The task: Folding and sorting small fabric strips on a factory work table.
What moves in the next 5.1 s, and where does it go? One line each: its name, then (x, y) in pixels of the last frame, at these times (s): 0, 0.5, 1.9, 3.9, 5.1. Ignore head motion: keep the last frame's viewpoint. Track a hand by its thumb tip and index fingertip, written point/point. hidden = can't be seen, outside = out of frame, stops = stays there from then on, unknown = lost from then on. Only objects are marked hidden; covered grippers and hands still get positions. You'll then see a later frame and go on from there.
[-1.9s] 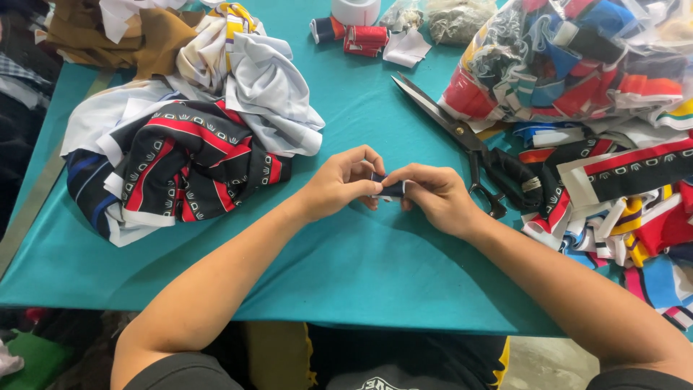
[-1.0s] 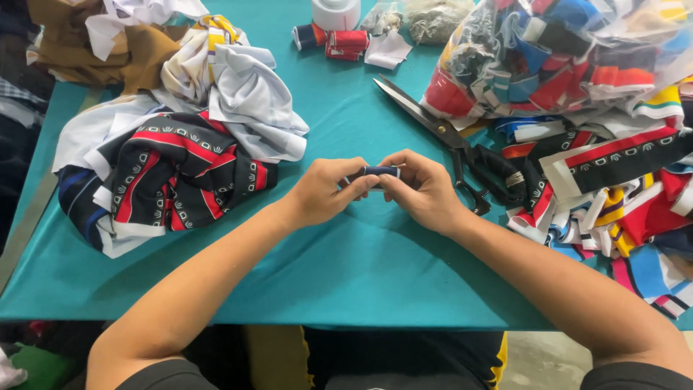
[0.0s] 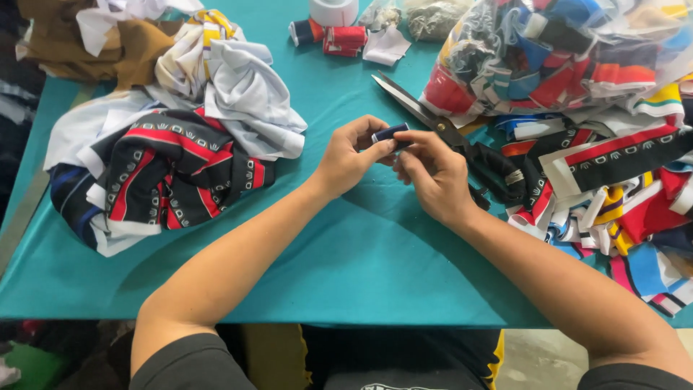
rolled navy fabric strip: (390, 133) (391, 143) (453, 194) (617, 26) hidden
left hand: (397, 143)/(394, 139) (393, 150)/(396, 142) (440, 193)/(446, 187) unknown
right hand: (407, 153)/(400, 134) (400, 149)/(404, 143) (463, 197)/(461, 182) (637, 18)/(635, 37) unknown

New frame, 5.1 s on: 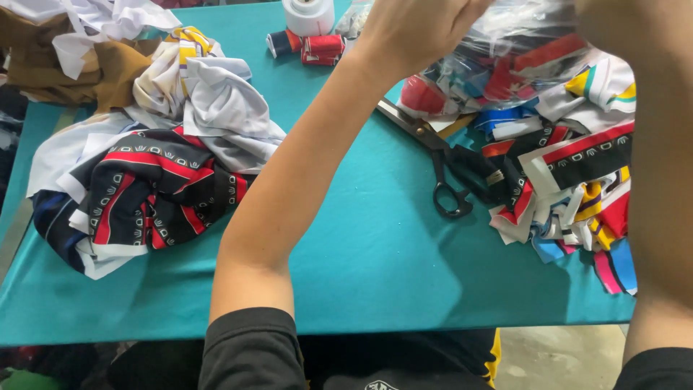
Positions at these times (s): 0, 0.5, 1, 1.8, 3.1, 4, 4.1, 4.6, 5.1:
black and red patterned fabric strip: (519, 173) (519, 173) (519, 173) (519, 173) (539, 179) (278, 241) (271, 249) (352, 213) (376, 188)

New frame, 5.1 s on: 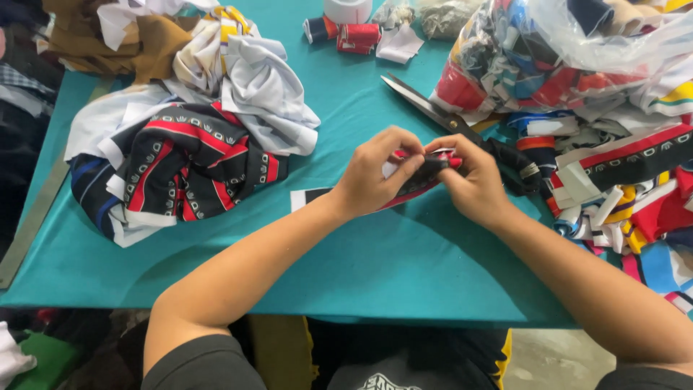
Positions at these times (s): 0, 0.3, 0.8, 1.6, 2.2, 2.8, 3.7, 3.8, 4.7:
black and red patterned fabric strip: (417, 179) (432, 180) (439, 177) (453, 192) (440, 176) (435, 179) (419, 169) (414, 163) (370, 137)
left hand: (421, 157)/(420, 151) (422, 172)/(426, 154) (416, 156)/(416, 161) (430, 186)/(449, 155) (423, 173)/(411, 182) (420, 173)/(446, 156) (399, 148)/(426, 136) (389, 139)/(418, 126) (316, 99)/(334, 67)
right hand: (439, 166)/(429, 145) (446, 172)/(431, 154) (425, 173)/(415, 152) (443, 188)/(429, 181) (445, 188)/(428, 174) (435, 197)/(421, 183) (412, 191)/(397, 171) (414, 192)/(402, 176) (431, 196)/(413, 192)

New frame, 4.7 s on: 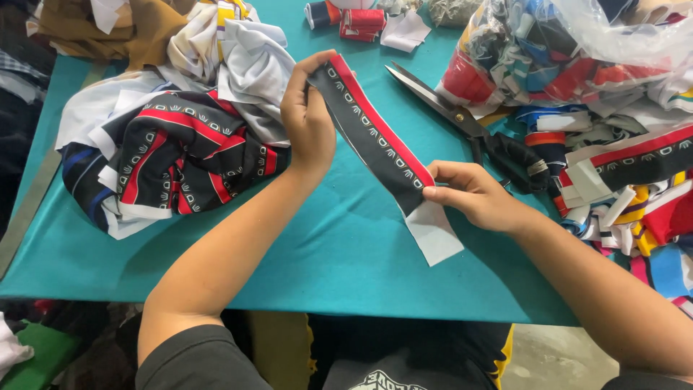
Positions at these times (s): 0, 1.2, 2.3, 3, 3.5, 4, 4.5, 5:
black and red patterned fabric strip: (370, 132) (402, 178) (388, 157) (390, 148) (384, 161) (389, 161) stops
left hand: (314, 91)/(333, 57) (410, 165)/(408, 153) (389, 144)/(392, 144) (393, 123)/(400, 126) (412, 158)/(413, 159) (416, 157)/(414, 157) (422, 165)/(423, 158) (427, 173)/(423, 156)
right hand: (433, 195)/(414, 190) (420, 181)/(408, 180) (425, 176)/(423, 172) (444, 139)/(444, 140) (430, 160)/(426, 157) (424, 167)/(420, 168) stops

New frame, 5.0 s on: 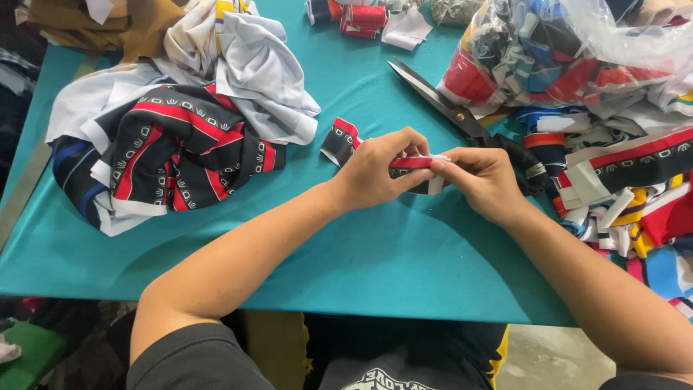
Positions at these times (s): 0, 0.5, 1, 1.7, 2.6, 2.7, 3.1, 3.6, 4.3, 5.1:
black and red patterned fabric strip: (394, 164) (403, 150) (412, 141) (403, 147) (401, 148) (401, 150) (407, 164) (411, 161) (367, 184) (369, 179)
left hand: (430, 172)/(426, 154) (416, 151)/(406, 146) (358, 157)/(354, 156) (323, 169)/(319, 168) (330, 159)/(323, 141) (331, 169)/(321, 147) (335, 179)/(327, 166) (356, 159)/(354, 155) (357, 174)/(364, 175) (360, 171)/(364, 166)
right hand: (429, 161)/(424, 167) (451, 139)/(450, 142) (509, 108)/(503, 109) (488, 118)/(484, 120) (489, 120)/(484, 122) (487, 118)/(485, 121) (483, 124)/(478, 128) (461, 128)/(456, 131) (371, 170)/(370, 170) (377, 169)/(375, 163)

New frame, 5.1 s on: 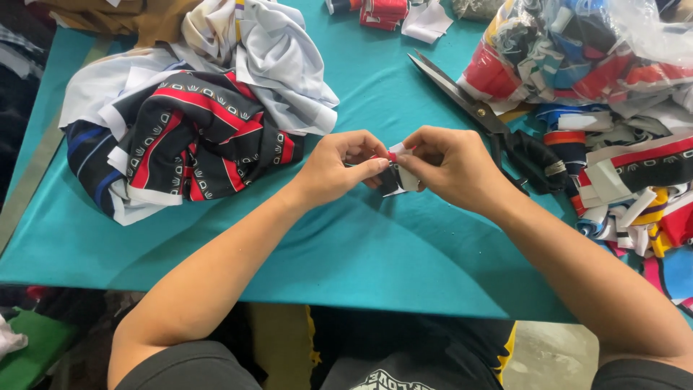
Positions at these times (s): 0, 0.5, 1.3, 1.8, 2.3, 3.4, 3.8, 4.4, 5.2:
left hand: (385, 164)/(388, 159) (386, 166)/(389, 160) (386, 175)/(390, 146) (385, 165)/(390, 144) (382, 161)/(389, 142) (393, 171)/(382, 150) (393, 159)/(384, 155) stops
right hand: (404, 162)/(401, 156) (396, 165)/(396, 164) (390, 167)/(387, 165) (392, 164)/(389, 163) (397, 164)/(392, 163) (394, 167)/(395, 162) (389, 175)/(390, 171) (392, 168)/(391, 165) (389, 172)/(381, 167)

